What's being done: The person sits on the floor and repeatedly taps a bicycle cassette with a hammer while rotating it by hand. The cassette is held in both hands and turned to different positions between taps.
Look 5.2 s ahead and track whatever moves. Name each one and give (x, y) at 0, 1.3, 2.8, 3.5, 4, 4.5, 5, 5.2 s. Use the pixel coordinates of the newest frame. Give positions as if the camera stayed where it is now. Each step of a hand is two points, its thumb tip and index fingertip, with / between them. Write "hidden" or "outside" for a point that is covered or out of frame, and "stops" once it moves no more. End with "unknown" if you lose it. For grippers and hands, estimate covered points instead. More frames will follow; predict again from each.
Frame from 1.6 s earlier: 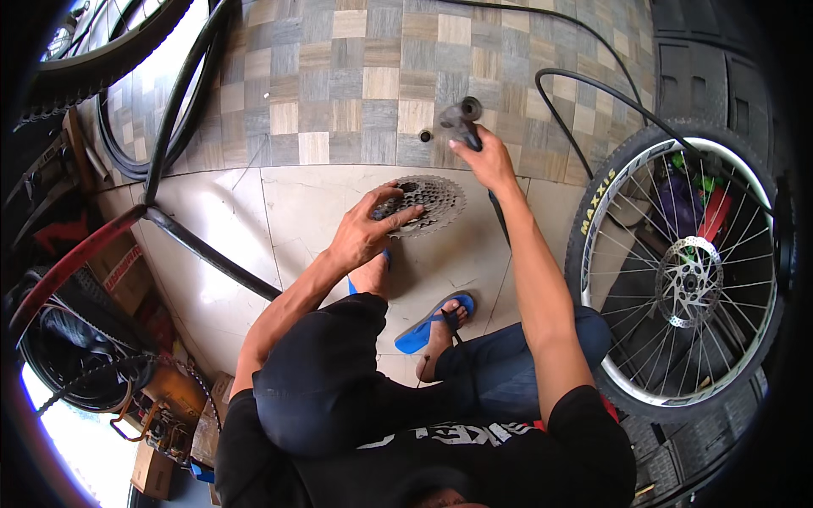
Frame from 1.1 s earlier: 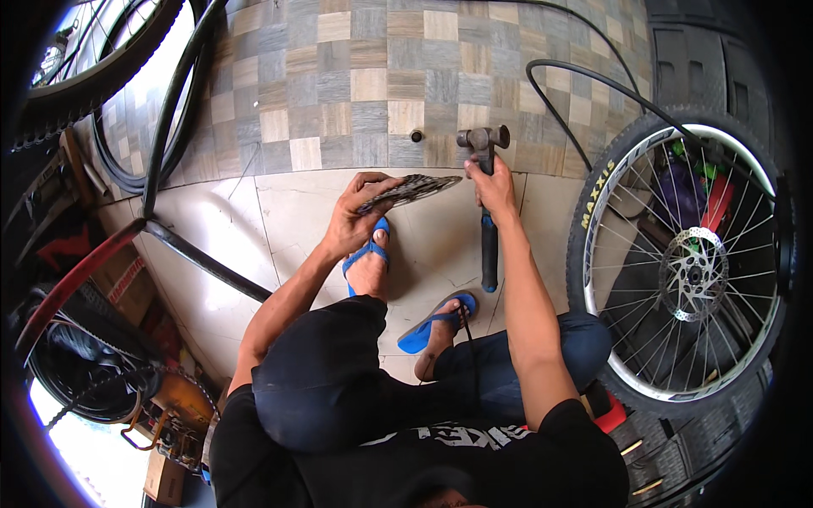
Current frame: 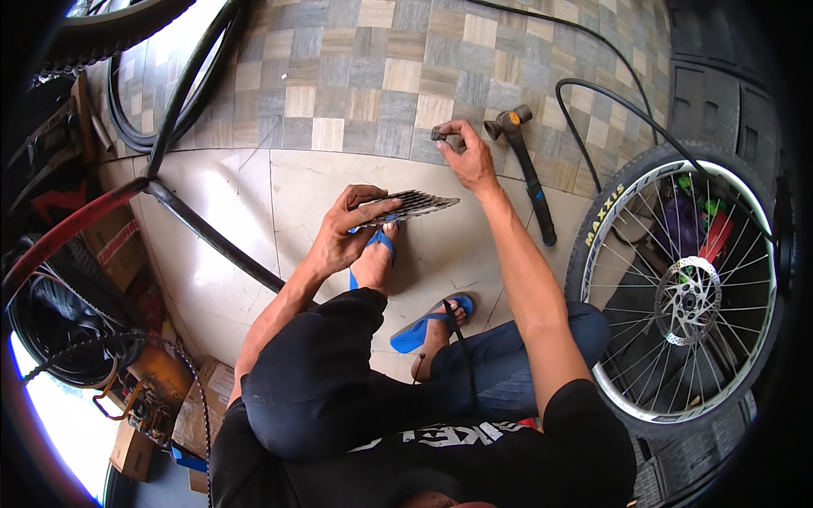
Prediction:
bicycle cassette: (406, 208) (434, 159) (445, 139) stops
hammer with black and blue handle: (525, 163) (525, 163) (525, 163) (525, 163) (525, 157) (536, 164) (477, 169) (475, 168)
left hand: (377, 226)/(396, 202) (411, 162)/(415, 150) (427, 134)/(422, 123) (427, 136)/(422, 126) (430, 135)/(424, 132) stops
right hand: (442, 145)/(441, 124) (483, 149)/(473, 139) (477, 139)/(486, 125) (476, 141)/(486, 125) (510, 148)/(524, 136) (528, 166)/(540, 159) (471, 182)/(485, 171) (470, 179)/(483, 169)

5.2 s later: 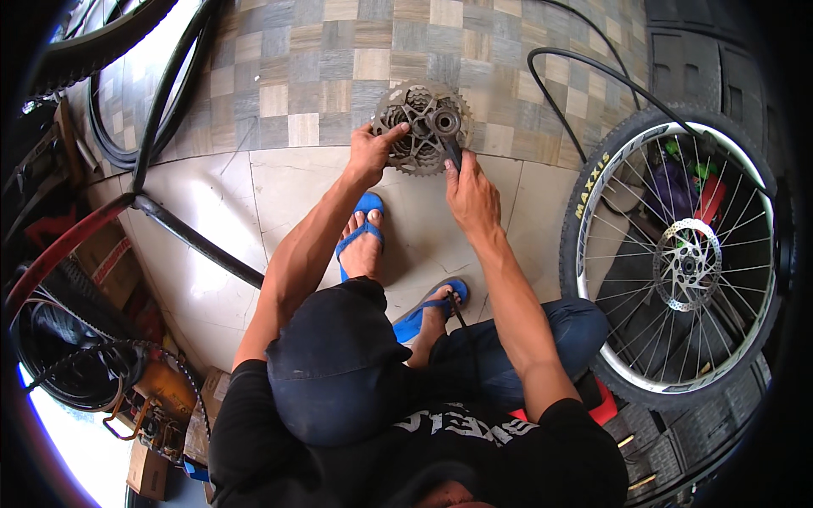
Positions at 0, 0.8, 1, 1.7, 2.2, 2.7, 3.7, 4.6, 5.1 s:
bicycle cassette: (419, 128) (420, 129) (421, 128) (419, 128) (419, 129) (428, 150) (422, 127) stops
hammer with black and blue handle: (453, 152) (461, 145) (472, 147) (452, 150) (515, 158) (526, 175) stops
left hand: (407, 125)/(401, 124) (407, 127)/(402, 126) (405, 125)/(400, 125) (405, 126)/(399, 126) (401, 127)/(400, 125) (425, 126)/(419, 126) (401, 124)/(393, 117) (404, 128)/(386, 114) (405, 128)/(384, 114)
right hand: (450, 164)/(463, 153) (454, 158)/(467, 150) (463, 158)/(475, 154) (447, 161)/(461, 154) (507, 166)/(521, 162) (463, 131)/(455, 121) (453, 135)/(466, 127) (450, 132)/(460, 121) (452, 132)/(455, 127)

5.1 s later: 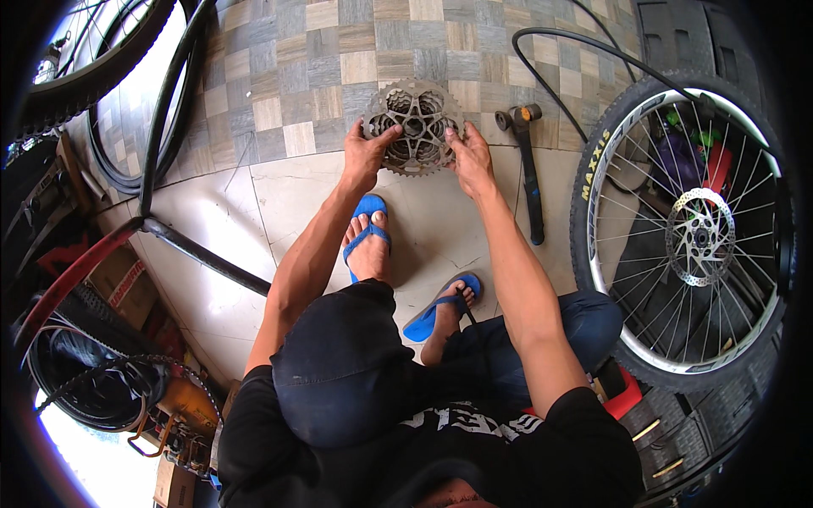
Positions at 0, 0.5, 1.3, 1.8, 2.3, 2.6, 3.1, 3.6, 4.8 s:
bicycle cassette: (414, 127) (414, 128) (413, 127) (413, 127) (414, 128) (415, 128) (412, 128) (410, 129) (437, 173)
hammer with black and blue handle: (527, 161) (527, 153) (445, 153) (451, 144) (458, 143) (461, 145) (442, 150) (520, 143) (534, 165)
left hand: (399, 126)/(377, 115) (402, 126)/(382, 116) (401, 125)/(384, 118) (402, 127)/(383, 119) (400, 126)/(384, 121) (401, 126)/(383, 119) (401, 126)/(385, 120) (393, 128)/(382, 113) (411, 161)/(402, 115)
right hand: (447, 126)/(450, 121) (517, 162)/(533, 149) (443, 169)/(456, 164) (445, 162)/(459, 158) (451, 159)/(464, 158) (455, 163)/(468, 162) (440, 163)/(453, 161) (512, 153)/(524, 153) (479, 114)/(460, 107)

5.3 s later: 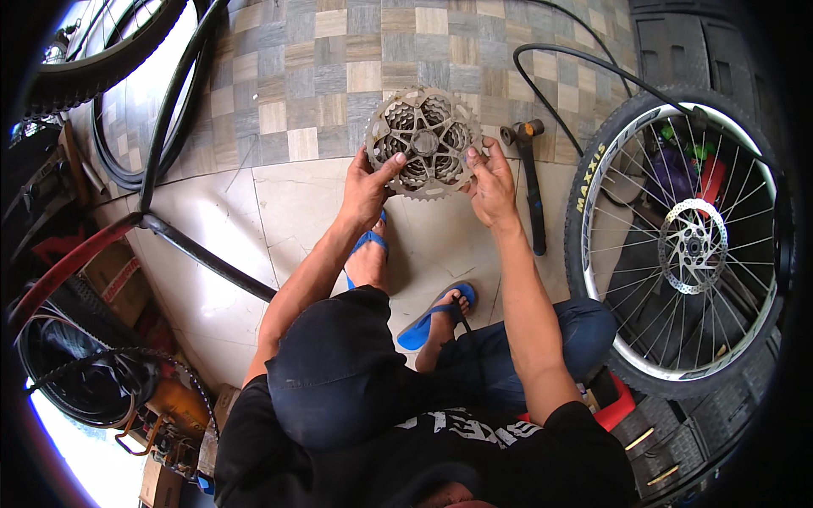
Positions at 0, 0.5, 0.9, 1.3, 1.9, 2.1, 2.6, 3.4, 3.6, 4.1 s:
hammer with black and blue handle: (531, 177) (531, 177) (531, 177) (531, 177) (526, 162) (528, 166) (482, 163) (444, 152) (463, 153) (455, 153)
right hand: (471, 151)/(474, 142) (451, 147)/(456, 139) (447, 150)/(450, 143) (446, 151)/(451, 143) (512, 161)/(532, 149) (517, 174)/(536, 159) (473, 169)/(482, 171) (443, 165)/(455, 156) (452, 173)/(465, 158) (448, 169)/(462, 164)

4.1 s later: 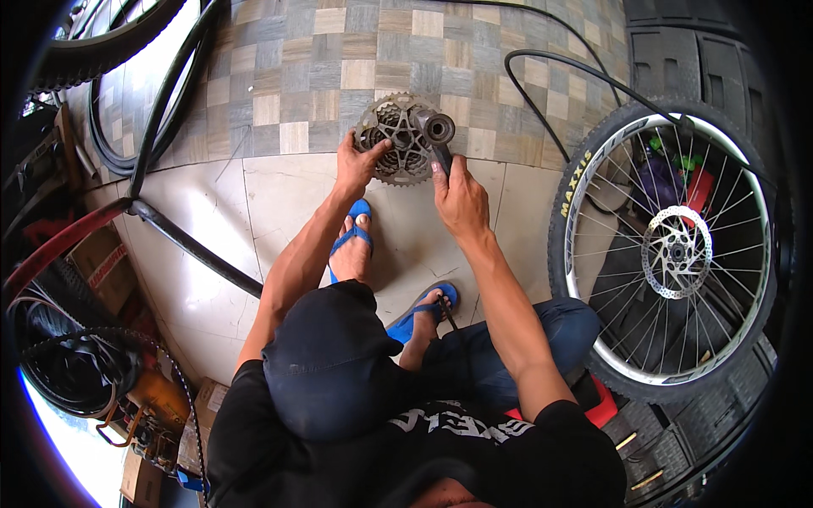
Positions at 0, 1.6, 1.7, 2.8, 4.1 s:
bicycle cassette: (403, 138) (426, 157) (427, 157) (420, 140) (402, 131)
hammer with black and blue handle: (442, 152) (498, 127) stops
left hand: (389, 142)/(374, 133) (392, 172)/(363, 115) (392, 170)/(363, 114) (386, 151)/(362, 109) (370, 141)/(345, 107)
right hand: (435, 168)/(449, 164) (548, 168)/(514, 140) (548, 167)/(514, 139) (577, 142)/(555, 124) (535, 166)/(550, 124)

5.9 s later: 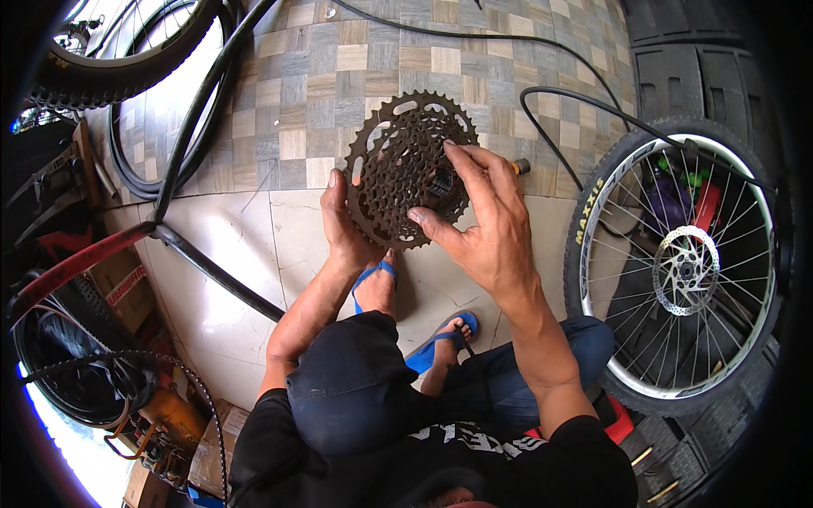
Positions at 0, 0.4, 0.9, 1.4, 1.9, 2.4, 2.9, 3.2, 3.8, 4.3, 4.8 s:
bicycle cassette: (412, 169) (409, 169) (409, 170) (409, 172) (412, 171) (411, 174) (428, 169) (438, 164) (425, 165) (427, 176) (425, 174)
hammer with black and blue handle: (520, 169) (520, 169) (520, 169) (520, 169) (520, 169) (520, 169) (520, 169) (520, 169) (512, 184) (516, 199) (516, 199)
left hand: (324, 168)/(388, 150) (324, 170)/(389, 153) (325, 170)/(388, 152) (325, 168)/(385, 147) (334, 173)/(400, 154) (338, 170)/(401, 151) (459, 231)/(432, 151) (397, 171)/(362, 133) (399, 175)/(399, 166) (404, 185)/(403, 176) (403, 184)/(401, 177)
right hand: (422, 212)/(452, 145) (421, 212)/(448, 145) (421, 212)/(448, 146) (417, 212)/(446, 149) (404, 220)/(447, 135) (405, 217)/(434, 139) (464, 182)/(462, 156) (479, 175)/(478, 153) (501, 167)/(503, 164) (501, 202)/(524, 186) (504, 206)/(524, 187)

